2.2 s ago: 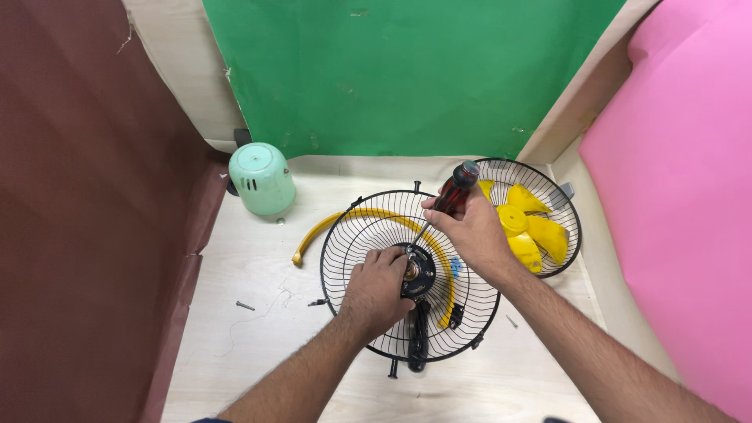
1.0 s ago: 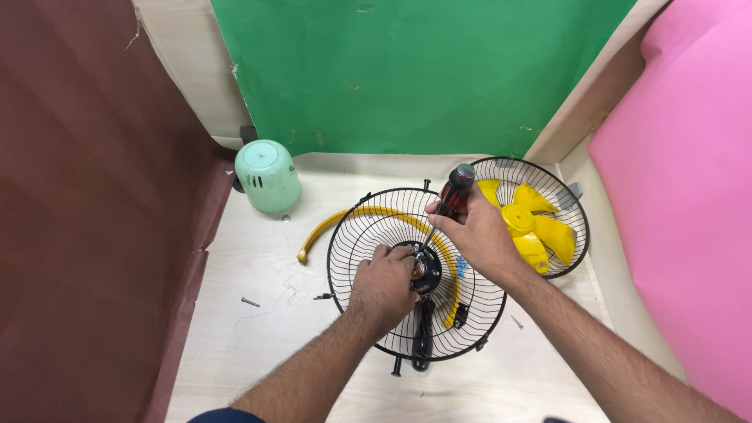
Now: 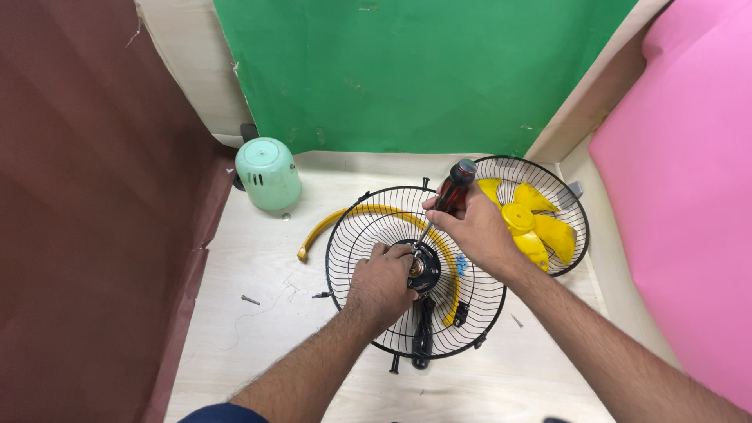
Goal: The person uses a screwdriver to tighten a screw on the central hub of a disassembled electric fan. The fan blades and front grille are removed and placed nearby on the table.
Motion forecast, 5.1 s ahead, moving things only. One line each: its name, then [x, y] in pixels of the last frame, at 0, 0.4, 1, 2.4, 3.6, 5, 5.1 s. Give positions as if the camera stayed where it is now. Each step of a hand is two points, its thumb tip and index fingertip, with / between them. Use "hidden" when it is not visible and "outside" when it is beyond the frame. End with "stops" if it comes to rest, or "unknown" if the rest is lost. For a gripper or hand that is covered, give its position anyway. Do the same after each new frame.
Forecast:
right hand: [433, 214]/[443, 195] [433, 217]/[432, 201] [428, 215]/[449, 195] [434, 219]/[431, 205] [433, 220]/[433, 207] [435, 225]/[442, 207] [438, 222]/[453, 212]

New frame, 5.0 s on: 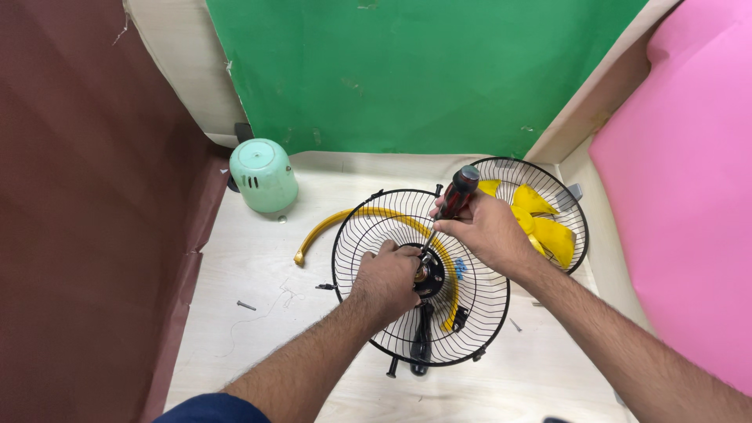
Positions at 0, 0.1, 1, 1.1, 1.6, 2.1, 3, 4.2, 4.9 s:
right hand: [435, 227]/[442, 209] [438, 224]/[453, 214] [442, 232]/[438, 218] [441, 235]/[436, 219] [435, 232]/[442, 215] [439, 232]/[437, 217] [444, 231]/[445, 210] [438, 231]/[441, 217] [437, 236]/[429, 223]

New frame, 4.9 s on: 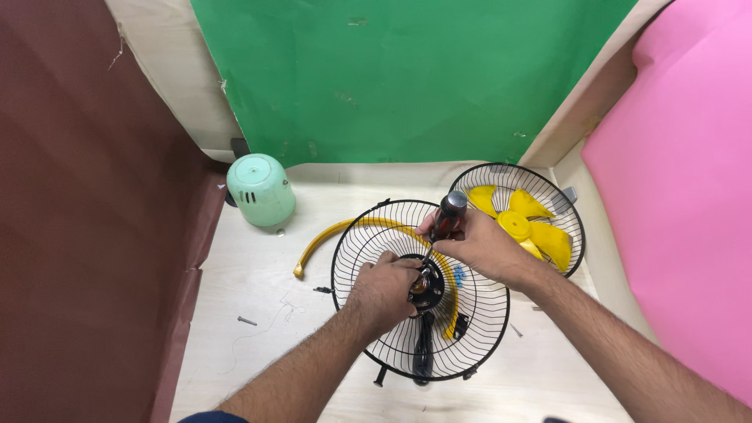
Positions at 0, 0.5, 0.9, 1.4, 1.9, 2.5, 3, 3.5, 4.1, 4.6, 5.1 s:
right hand: [433, 247]/[425, 233] [434, 245]/[429, 233] [433, 238]/[440, 222] [432, 242]/[436, 227] [429, 244]/[433, 229] stops

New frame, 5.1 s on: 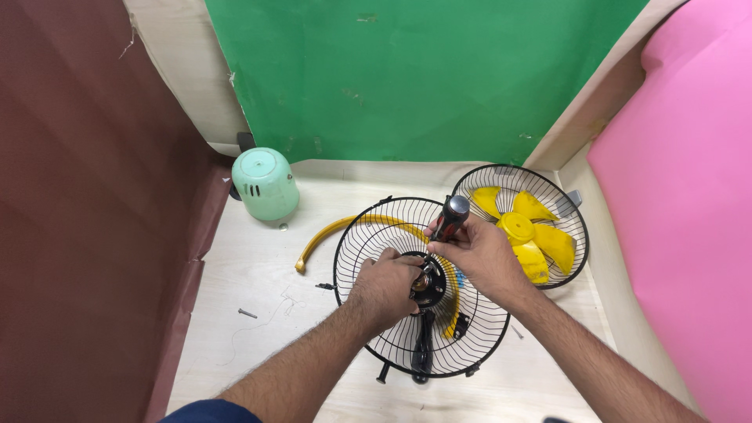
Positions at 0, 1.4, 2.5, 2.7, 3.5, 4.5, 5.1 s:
right hand: [432, 247]/[435, 230] [433, 249]/[434, 234] [434, 242]/[449, 234] [442, 244]/[438, 228] [442, 242]/[459, 229] [440, 243]/[444, 227] [437, 237]/[437, 218]

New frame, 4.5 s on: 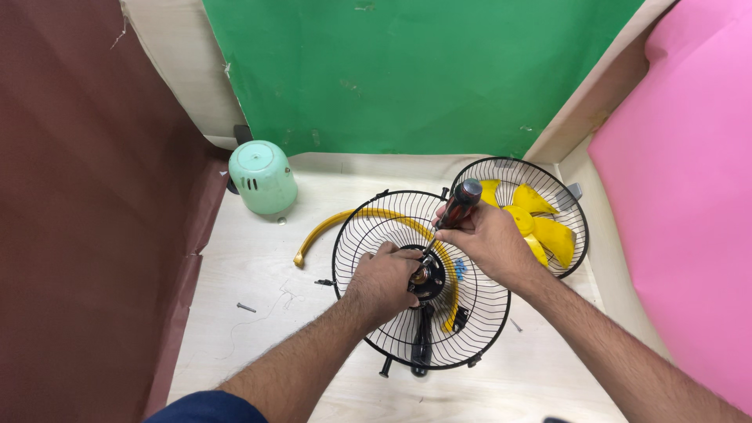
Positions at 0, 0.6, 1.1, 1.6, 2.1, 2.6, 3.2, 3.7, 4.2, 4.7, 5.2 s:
right hand: [439, 235]/[443, 219] [435, 229]/[436, 210] [441, 232]/[446, 218] [438, 233]/[457, 228] [443, 234]/[439, 222] [438, 228]/[458, 221] [446, 230]/[441, 215] [438, 225]/[449, 210] [443, 234]/[440, 218] stops

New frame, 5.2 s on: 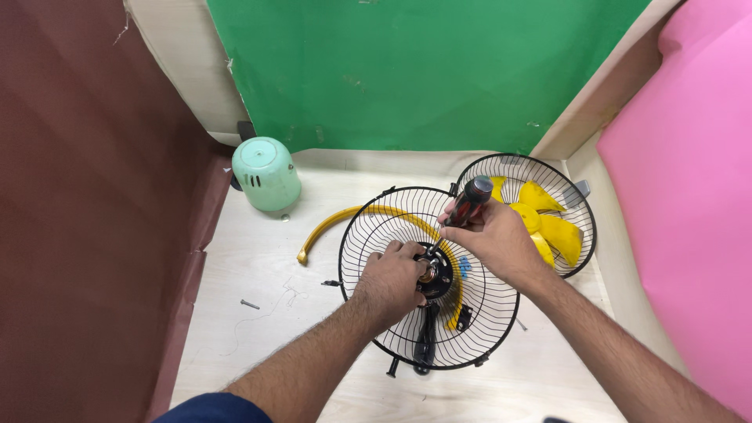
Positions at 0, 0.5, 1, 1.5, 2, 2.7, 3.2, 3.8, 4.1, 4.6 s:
red and black screwdriver: [459, 211] [463, 212] [466, 211] [461, 213] [457, 213] [464, 209] [466, 226] [494, 218] [487, 246] [472, 253]
right hand: [441, 231]/[448, 217] [447, 235]/[447, 224] [448, 232]/[454, 220] [440, 230]/[460, 221] [448, 233]/[444, 216] [443, 227]/[467, 211] [449, 242]/[446, 233] [471, 232]/[478, 218] [461, 261]/[466, 247] [449, 271]/[450, 257]

